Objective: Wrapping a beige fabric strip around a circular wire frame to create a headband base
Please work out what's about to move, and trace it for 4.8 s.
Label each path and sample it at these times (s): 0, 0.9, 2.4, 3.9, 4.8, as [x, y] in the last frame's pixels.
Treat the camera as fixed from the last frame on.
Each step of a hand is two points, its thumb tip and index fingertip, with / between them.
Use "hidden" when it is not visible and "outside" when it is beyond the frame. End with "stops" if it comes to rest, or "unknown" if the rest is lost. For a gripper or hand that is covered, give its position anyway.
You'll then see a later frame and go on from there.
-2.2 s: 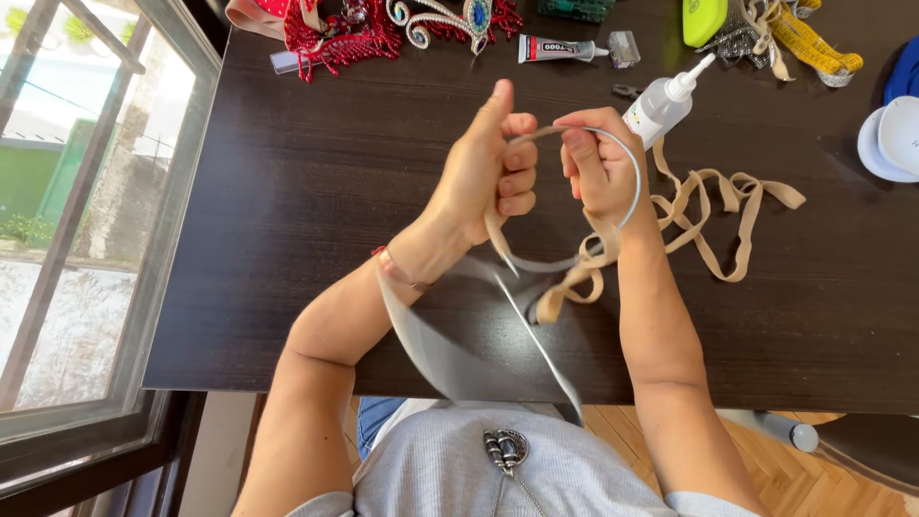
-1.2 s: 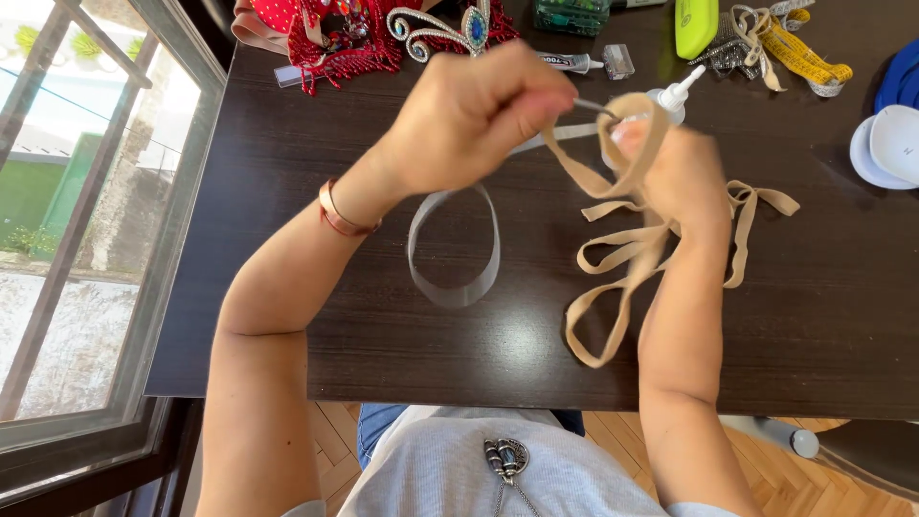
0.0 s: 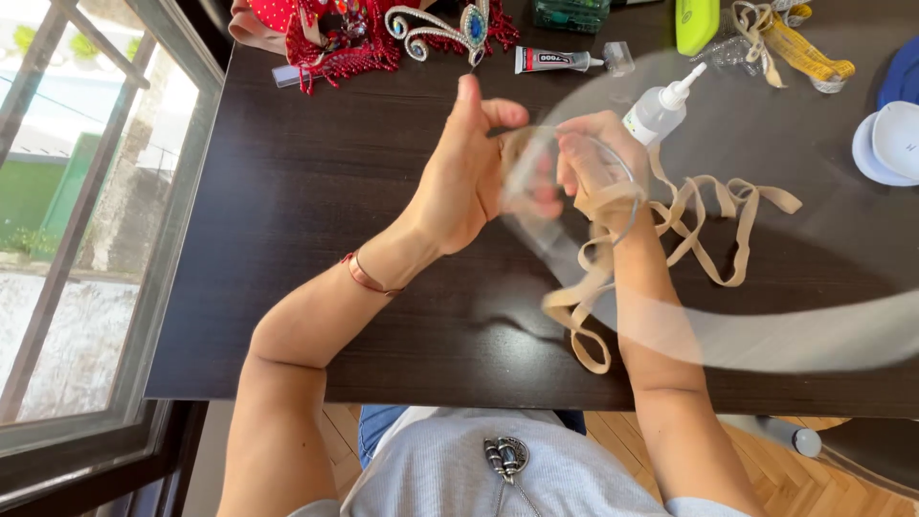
double-loop wire frame: [574, 237] [513, 163] [537, 291] [520, 133] [538, 303]
beige fabric strip: [600, 237] [619, 146] [590, 249] [579, 147] [589, 211]
left hand: [464, 79]/[520, 118] [569, 99]/[572, 100] [527, 64]/[537, 118] [554, 122]/[554, 116] [541, 78]/[554, 117]
right hand: [566, 127]/[566, 136] [627, 158]/[613, 139] [566, 136]/[561, 104] [708, 120]/[700, 107] [565, 143]/[573, 97]

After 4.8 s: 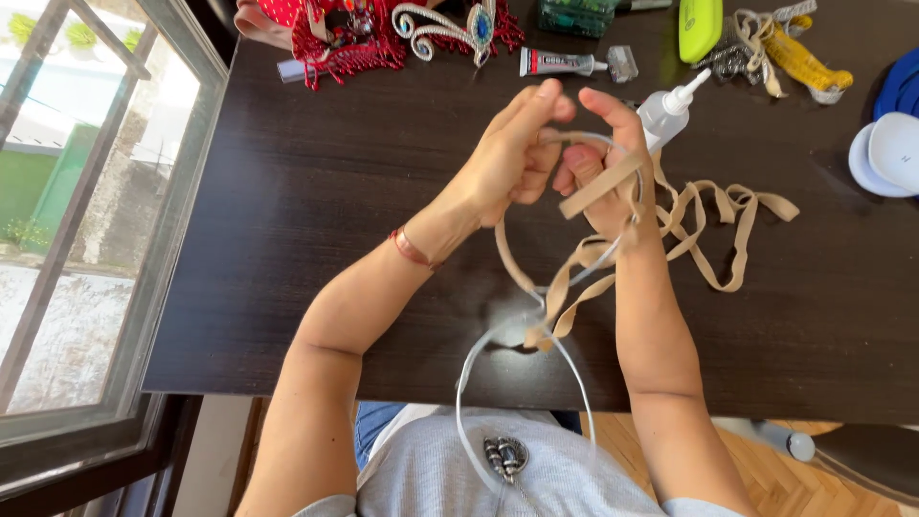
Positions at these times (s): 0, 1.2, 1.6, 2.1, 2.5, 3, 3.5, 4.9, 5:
double-loop wire frame: [543, 306] [488, 72] [469, 87] [526, 125] [442, 57] [456, 40] [459, 49] [415, 40] [448, 99]
beige fabric strip: [596, 215] [636, 158] [584, 168] [601, 220] [610, 168] [572, 166] [598, 135] [677, 206] [596, 224]
left hand: [553, 82]/[564, 121] [580, 177]/[560, 178] [574, 200]/[549, 210] [600, 192]/[563, 183] [557, 133]/[515, 141] [557, 144]/[538, 157] [562, 170]/[549, 168] [458, 83]/[446, 81] [427, 61]/[420, 67]
right hand: [573, 148]/[582, 102] [603, 172]/[568, 166] [604, 186]/[607, 114] [601, 187]/[596, 165] [690, 203]/[698, 204] [590, 134]/[577, 141] [747, 125]/[712, 169] unknown

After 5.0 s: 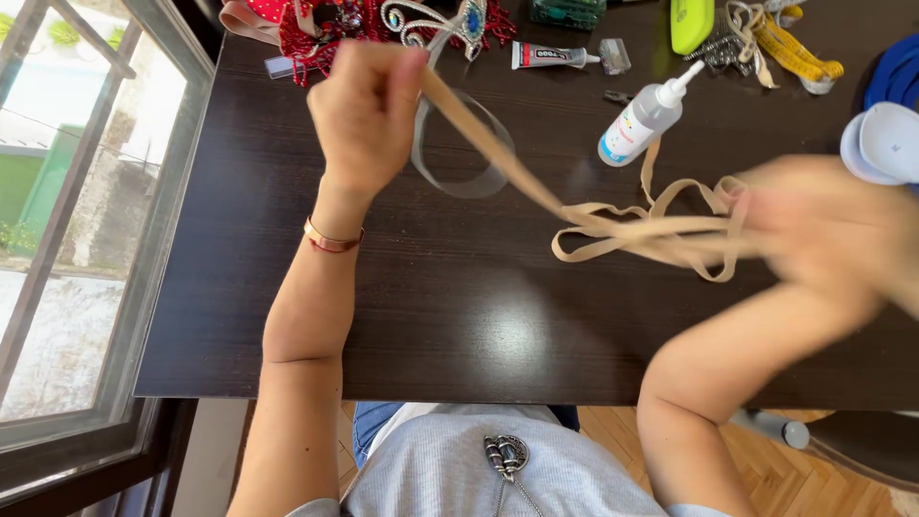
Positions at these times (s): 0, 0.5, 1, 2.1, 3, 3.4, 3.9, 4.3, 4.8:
double-loop wire frame: [438, 98] [391, 128] [430, 131] [396, 180] [533, 298] [538, 296] [638, 23] [532, 90] [514, 188]
beige fabric strip: [589, 223] [455, 250] [471, 225] [605, 122] [525, 181] [538, 177] [524, 173] [522, 250] [483, 233]
left hand: [416, 58]/[408, 65] outside/[300, 25] outside/[337, 25] outside/[249, 17] [532, 107]/[529, 127] [476, 66]/[505, 131] [544, 173]/[542, 130] [573, 220]/[569, 203] [505, 7]/[505, 20]
right hand: [761, 223]/[755, 221] [597, 220]/[585, 190] [590, 257]/[556, 265] [709, 140]/[705, 123] [535, 148]/[535, 104] [547, 143]/[538, 137] [548, 177]/[548, 187] [583, 191]/[564, 205] [640, 91]/[634, 76]

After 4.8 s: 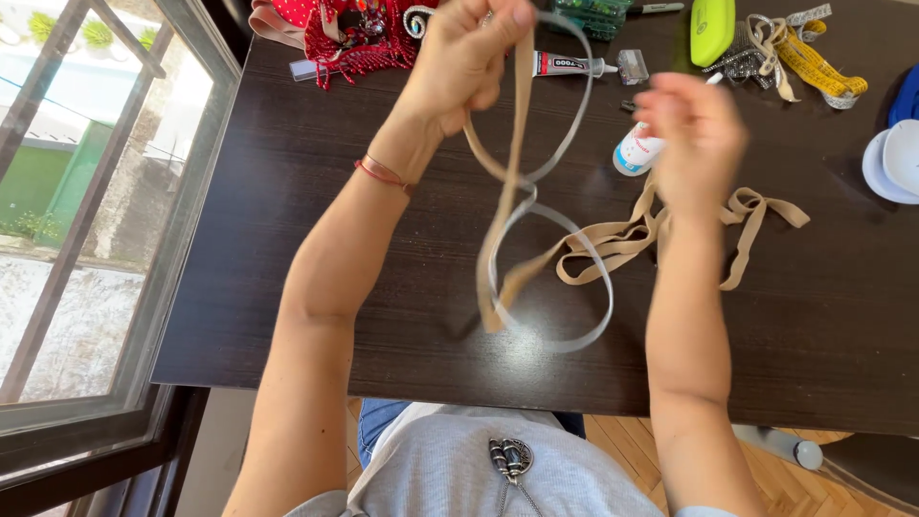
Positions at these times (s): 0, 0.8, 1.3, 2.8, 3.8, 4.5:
double-loop wire frame: [530, 194] [511, 214] [551, 282] [536, 84] [547, 265] [587, 299]
beige fabric strip: [498, 237] [579, 130] [553, 245] [593, 145] [537, 222] [554, 254]
left hand: [527, 18]/[527, 31] [462, 45]/[464, 58] [552, 104]/[548, 122] [562, 175]/[557, 163] [517, 91]/[520, 97] [510, 73]/[520, 123]
right hand: [658, 102]/[653, 87] [609, 113]/[614, 118] [552, 129]/[553, 91] [627, 179]/[573, 167] [573, 129]/[562, 104] [556, 134]/[547, 117]

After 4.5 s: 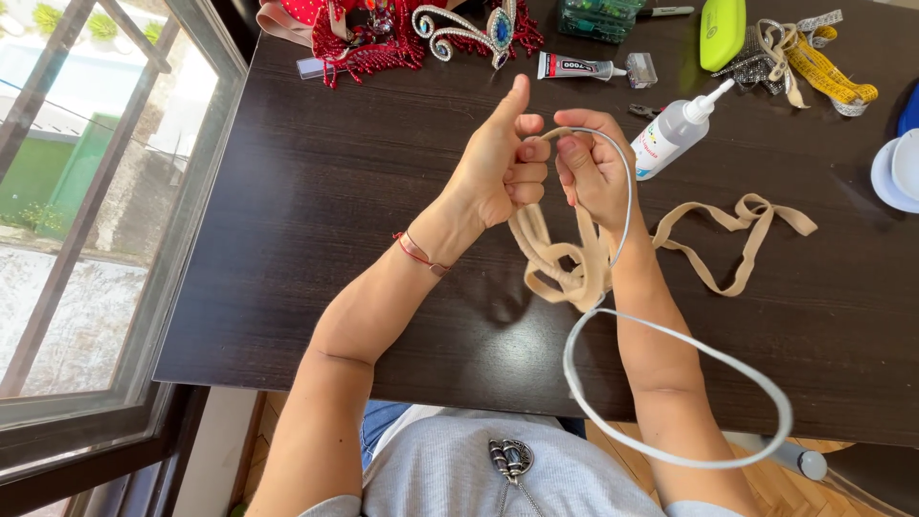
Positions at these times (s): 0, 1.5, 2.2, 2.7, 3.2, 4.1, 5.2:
double-loop wire frame: [596, 304] [530, 140] [504, 235] [490, 216] [463, 199] [517, 259] [568, 301]
beige fabric strip: [563, 258] [589, 94] [545, 182] [635, 119] [662, 174] [558, 206] [545, 262]
left hand: [523, 74]/[531, 125] [561, 17]/[561, 32] [517, 99]/[517, 111] [477, 78]/[477, 87] [437, 71]/[438, 82] [504, 86]/[511, 95] [513, 66]/[530, 118]
right hand: [567, 137]/[559, 119] [680, 117]/[618, 99] [553, 129]/[551, 97] [737, 91]/[751, 87] unknown

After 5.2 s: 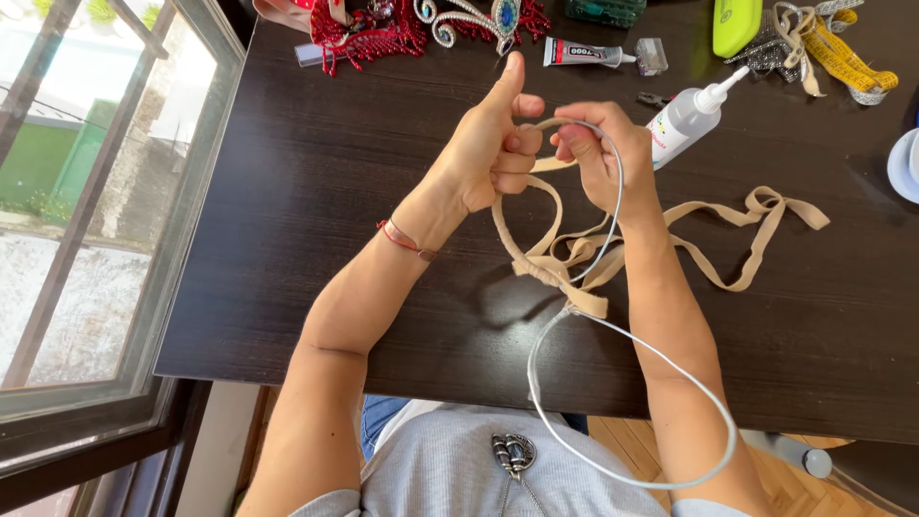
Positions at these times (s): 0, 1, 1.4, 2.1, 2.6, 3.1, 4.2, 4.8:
double-loop wire frame: [572, 299] [575, 86] [543, 142] [549, 256] [594, 277] [673, 51] [543, 177] [472, 186]
beige fabric strip: [549, 258] [631, 199] [639, 212] [564, 208] [571, 228] [622, 198] [572, 141] [680, 137]
left hand: [516, 54]/[533, 109] [599, 202]/[612, 166] [576, 62]/[581, 66] [583, 84]/[573, 107] [510, 34]/[528, 99] [475, 72]/[498, 87] [572, 52]/[552, 62] [467, 47]/[452, 65]
right hand: [567, 129]/[562, 112] [583, 189]/[581, 194] [743, 147]/[596, 121] [573, 136]/[564, 62] [555, 120]/[555, 95] [556, 129]/[552, 138] [601, 125]/[654, 24] [830, 180]/[844, 145]

